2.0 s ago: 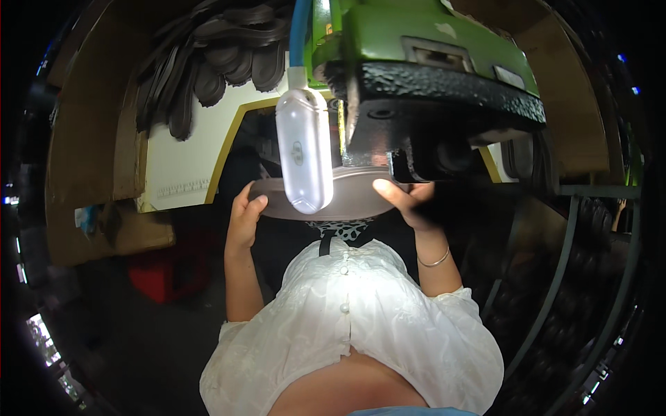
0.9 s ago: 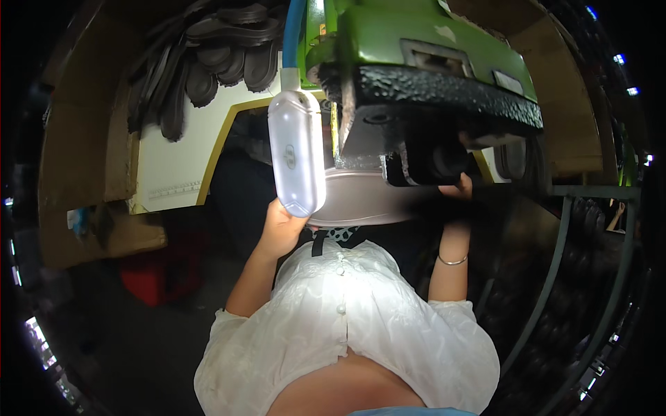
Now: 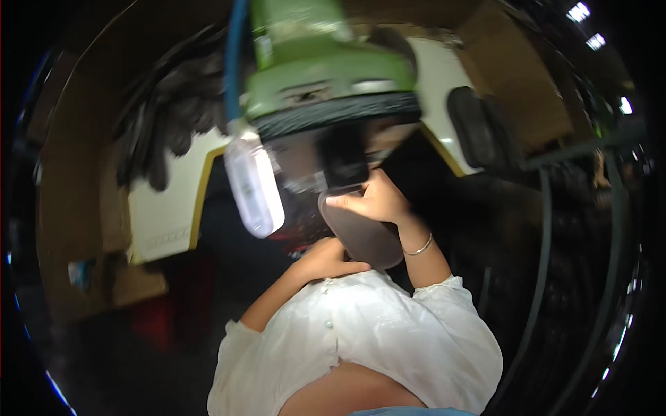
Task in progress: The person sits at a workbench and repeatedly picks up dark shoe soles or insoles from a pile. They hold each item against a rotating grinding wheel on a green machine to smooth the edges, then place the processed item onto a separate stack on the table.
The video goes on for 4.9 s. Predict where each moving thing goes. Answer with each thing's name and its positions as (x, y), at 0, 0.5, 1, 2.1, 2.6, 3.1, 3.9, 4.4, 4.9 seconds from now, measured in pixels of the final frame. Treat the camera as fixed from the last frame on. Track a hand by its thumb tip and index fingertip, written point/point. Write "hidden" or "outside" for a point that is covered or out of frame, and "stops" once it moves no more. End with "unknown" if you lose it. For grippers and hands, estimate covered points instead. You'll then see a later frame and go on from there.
dark brown shoe sole: (360, 229) (503, 131) stops
dark brown shoe sole: (157, 156) (157, 156) (161, 171) (351, 216) (357, 210) (297, 214) (345, 226) (329, 212) (324, 223)
left hand: (366, 265)/(364, 239) (207, 172)/(186, 160) (181, 187)/(166, 173) (354, 215)/(344, 213) (324, 215)/(325, 203) (237, 226)/(242, 216) (325, 206)/(330, 201) (269, 235)/(274, 223) (319, 257)/(323, 246)
right hand: (335, 201)/(336, 185) (530, 157)/(527, 157) (477, 160)/(489, 150) (340, 247)/(338, 228) (422, 201)/(422, 180) (342, 207)/(344, 181) (368, 262)/(360, 250) (381, 187)/(376, 166) (325, 209)/(328, 175)

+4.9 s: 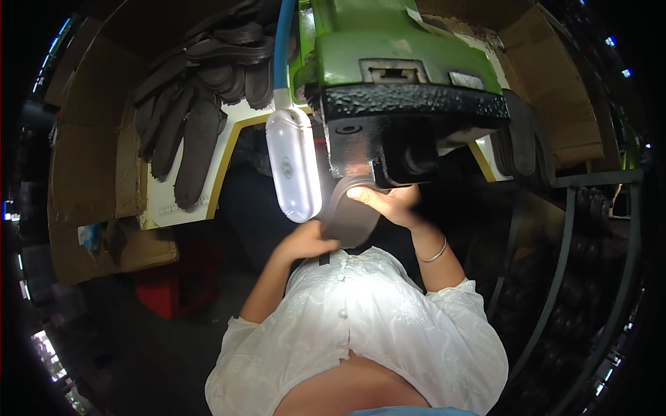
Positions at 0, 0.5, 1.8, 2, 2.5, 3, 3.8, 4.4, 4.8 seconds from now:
dark brown shoe sole: (352, 211) (483, 86) hidden hidden hidden hidden hidden hidden hidden
dark brown shoe sole: (197, 151) (197, 151) (366, 213) (366, 218) (366, 202) (347, 213) (391, 194) (326, 204) (371, 222)
left hand: (337, 244)/(341, 232) (328, 198)/(323, 186) (374, 194)/(372, 176) (368, 196)/(367, 177) (305, 204)/(304, 183) (331, 245)/(336, 229) (345, 203)/(341, 180) (262, 206)/(264, 194) (361, 260)/(361, 247)
right hand: (353, 196)/(360, 160) (519, 135)/(531, 125) (344, 251)/(339, 239) (362, 259)/(357, 240) (437, 208)/(430, 175) (363, 194)/(366, 156) (468, 171)/(465, 155) (371, 194)/(367, 168) (351, 195)/(351, 183)

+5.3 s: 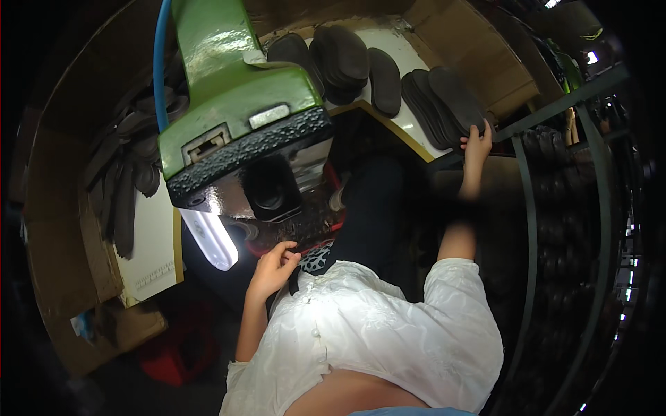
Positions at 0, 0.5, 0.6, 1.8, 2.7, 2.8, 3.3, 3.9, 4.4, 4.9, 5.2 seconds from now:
dark brown shoe sole: (456, 100) (436, 81) (446, 75) hidden hidden hidden hidden hidden hidden hidden hidden
dark brown shoe sole: (124, 211) (124, 211) (124, 211) (131, 218) (283, 245) (301, 236) (321, 234) (259, 238) (299, 239) (321, 227) (295, 228)
left hand: (299, 257)/(294, 246) (299, 259)/(294, 247) (297, 258)/(292, 247) (150, 237)/(146, 240) (266, 243)/(253, 225) (294, 232)/(288, 214) (289, 228)/(291, 221) (214, 246)/(219, 238) (311, 236)/(307, 224) (273, 231)/(277, 225) (245, 255)/(243, 247)
right hand: (473, 125)/(480, 120) (438, 106)/(464, 86) (453, 103)/(478, 86) (380, 162)/(381, 148) (310, 269)/(298, 243) (310, 273)/(302, 259) (368, 250)/(359, 234) (322, 212)/(320, 190) (295, 217)/(289, 187) (383, 209)/(377, 196) (344, 193)/(337, 175)

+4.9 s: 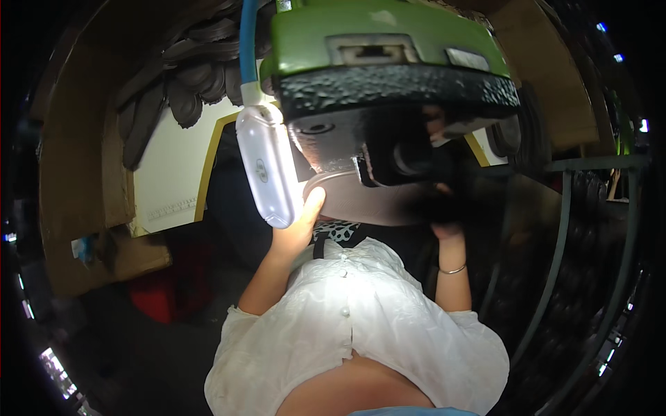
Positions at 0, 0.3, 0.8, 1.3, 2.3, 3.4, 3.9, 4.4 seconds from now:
dark brown shoe sole: (375, 201) (349, 194) (332, 207) (501, 54) hidden hidden hidden hidden
dark brown shoe sole: (183, 103) (183, 103) (183, 103) (183, 103) (305, 212) (336, 197) (344, 212) (377, 200)
left hand: (321, 191)/(324, 185) (279, 208)/(279, 199) (316, 243)/(323, 231) (293, 183)/(287, 174) (277, 227)/(270, 177) (274, 201)/(280, 181) (339, 226)/(340, 206) (329, 188)/(331, 179)
right hand: (433, 200)/(429, 184) (407, 172)/(403, 152) (332, 190)/(343, 135) (509, 112)/(518, 101) (342, 231)/(332, 199) (404, 197)/(401, 168) (338, 183)/(342, 174) (432, 202)/(424, 189)

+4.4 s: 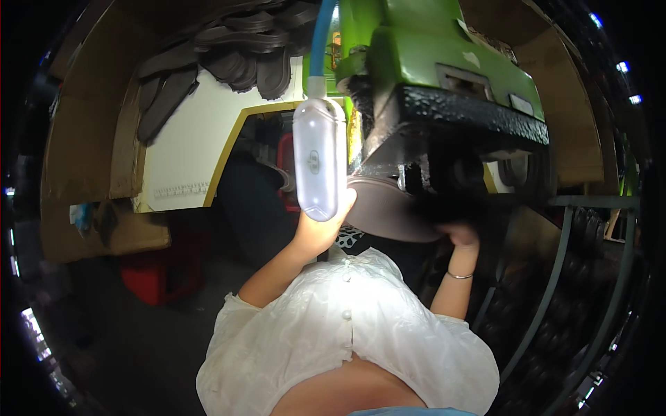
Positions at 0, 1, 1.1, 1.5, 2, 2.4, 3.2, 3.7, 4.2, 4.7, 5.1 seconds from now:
dark brown shoe sole: (393, 211) (367, 212) (382, 221) (476, 34) hidden hidden hidden hidden hidden hidden hidden
dark brown shoe sole: (273, 74) (273, 74) (273, 74) (273, 74) (266, 67) (305, 192) (381, 212) (362, 201) (357, 214) (404, 213) (370, 199)
left hand: (348, 193)/(350, 185) (339, 244)/(345, 231) (360, 255)/(361, 241) (312, 174)/(307, 165) (284, 85)/(263, 82) (290, 211)/(277, 173) (354, 192)/(361, 190) (287, 191)/(292, 175) (359, 227)/(357, 209) (365, 193)/(368, 186) (299, 193)/(298, 175)
right hand: (440, 220)/(434, 207) (367, 192)/(367, 160) (368, 189)/(371, 167) (479, 97)/(497, 82) (387, 168)/(391, 159) (379, 208)/(378, 186) (399, 244)/(393, 226) (413, 211)/(409, 178) (360, 195)/(355, 165) (444, 219)/(438, 206) (448, 170)/(431, 149)

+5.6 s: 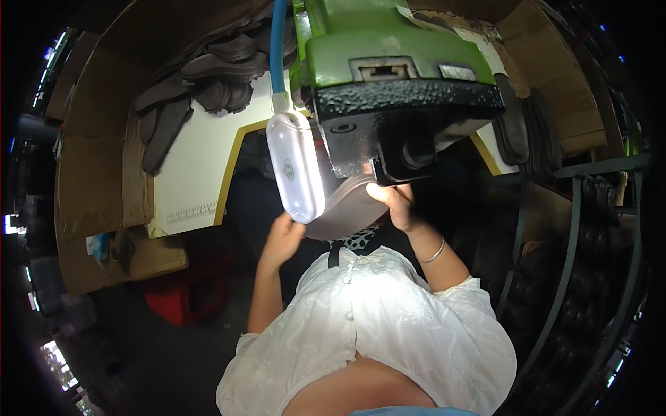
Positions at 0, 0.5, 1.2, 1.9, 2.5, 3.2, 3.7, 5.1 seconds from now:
dark brown shoe sole: (346, 208) (411, 187) hidden hidden hidden hidden hidden hidden
dark brown shoe sole: hidden hidden (227, 52) (163, 157) (311, 205) (377, 218) (367, 202) (363, 200)
dark brown shoe sole: hidden hidden (202, 68) (146, 180) (165, 190) stops
left hand: (301, 225)/(307, 211) (373, 239)/(370, 226) (252, 69)/(258, 45) (182, 204)/(167, 190) (286, 224)/(273, 196) (355, 199)/(360, 189) (302, 206)/(303, 186) (298, 202)/(299, 191)
right hand: (373, 189)/(369, 160) (432, 134)/(430, 117) (402, 160)/(403, 151) (413, 163)/(413, 160) (368, 215)/(365, 202) (389, 262)/(383, 247) (434, 206)/(426, 176) (435, 171)/(424, 153)

